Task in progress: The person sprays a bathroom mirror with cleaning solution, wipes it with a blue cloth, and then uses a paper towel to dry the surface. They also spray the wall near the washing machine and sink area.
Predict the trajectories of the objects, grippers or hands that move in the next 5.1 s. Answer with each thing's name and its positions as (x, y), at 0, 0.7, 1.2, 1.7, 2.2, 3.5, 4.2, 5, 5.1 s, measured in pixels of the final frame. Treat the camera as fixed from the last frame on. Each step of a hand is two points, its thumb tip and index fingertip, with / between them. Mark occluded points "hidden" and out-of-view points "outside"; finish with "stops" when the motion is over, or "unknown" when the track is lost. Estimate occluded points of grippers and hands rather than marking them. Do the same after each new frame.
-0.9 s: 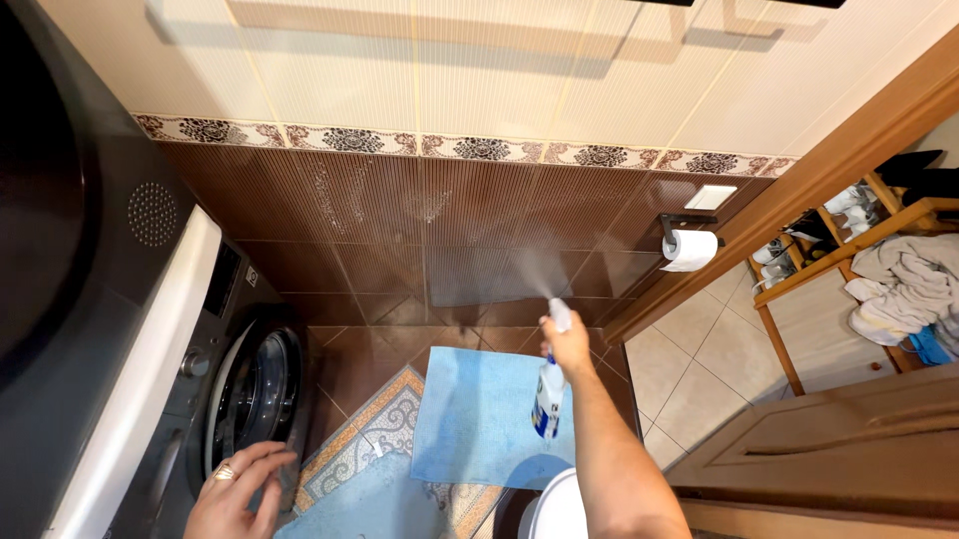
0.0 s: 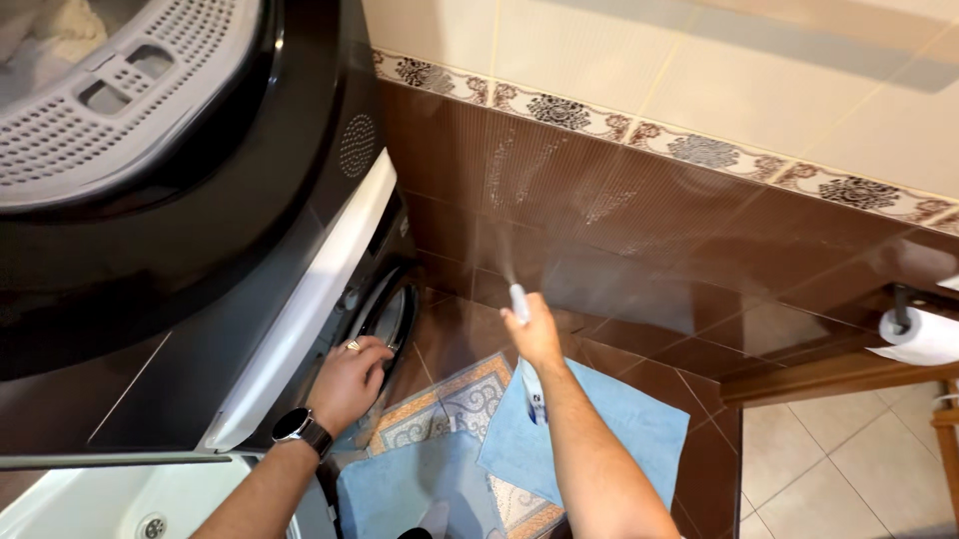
white and blue spray bottle: (530, 374) (504, 335) (565, 399) (619, 399) (655, 394) (566, 425) (512, 348) (649, 427) (658, 431)
left hand: (378, 365)/(388, 357) (373, 385)/(383, 374) (379, 380)/(388, 372) (393, 385)/(404, 374) (390, 388)/(405, 375) (376, 406)/(391, 390) (369, 411)/(381, 396) (365, 396)/(378, 381) (366, 393)/(379, 378)
right hand: (504, 311)/(522, 306) (491, 340)/(508, 329) (577, 342)/(588, 341) (654, 355)/(663, 357) (710, 352)/(718, 359) (563, 363)/(575, 362) (502, 356)/(515, 345) (694, 381)/(706, 390) (697, 380)/(708, 385)

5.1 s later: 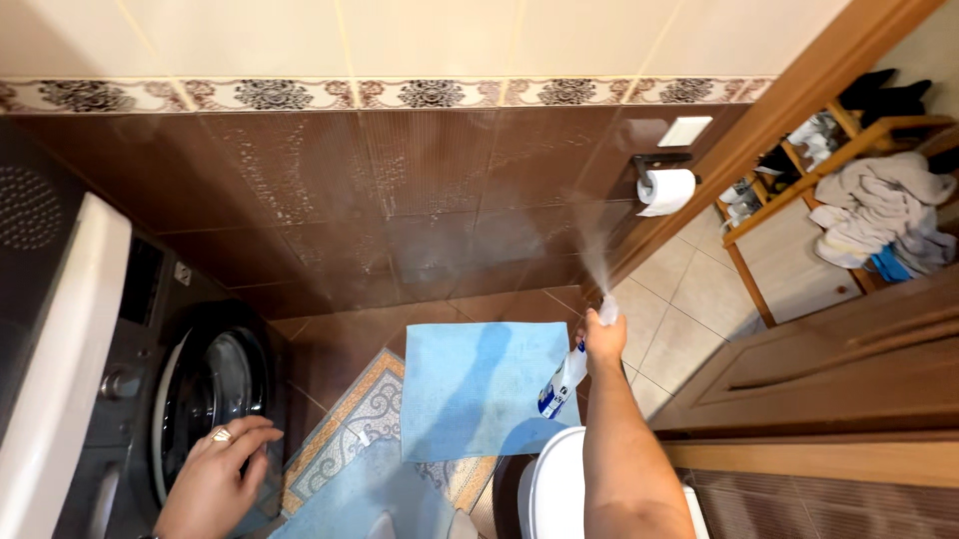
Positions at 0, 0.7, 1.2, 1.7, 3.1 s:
white and blue spray bottle: (572, 368) (569, 309) (488, 293) (435, 330) (518, 370)
left hand: (265, 452)/(275, 430) (270, 455)/(281, 434) (265, 459)/(276, 437) (245, 474)/(257, 455) (227, 451)/(241, 434)
right hand: (589, 311)/(599, 311) (586, 250)/(598, 250) (470, 245)/(484, 231) (396, 288)/(408, 278) (521, 313)/(535, 303)

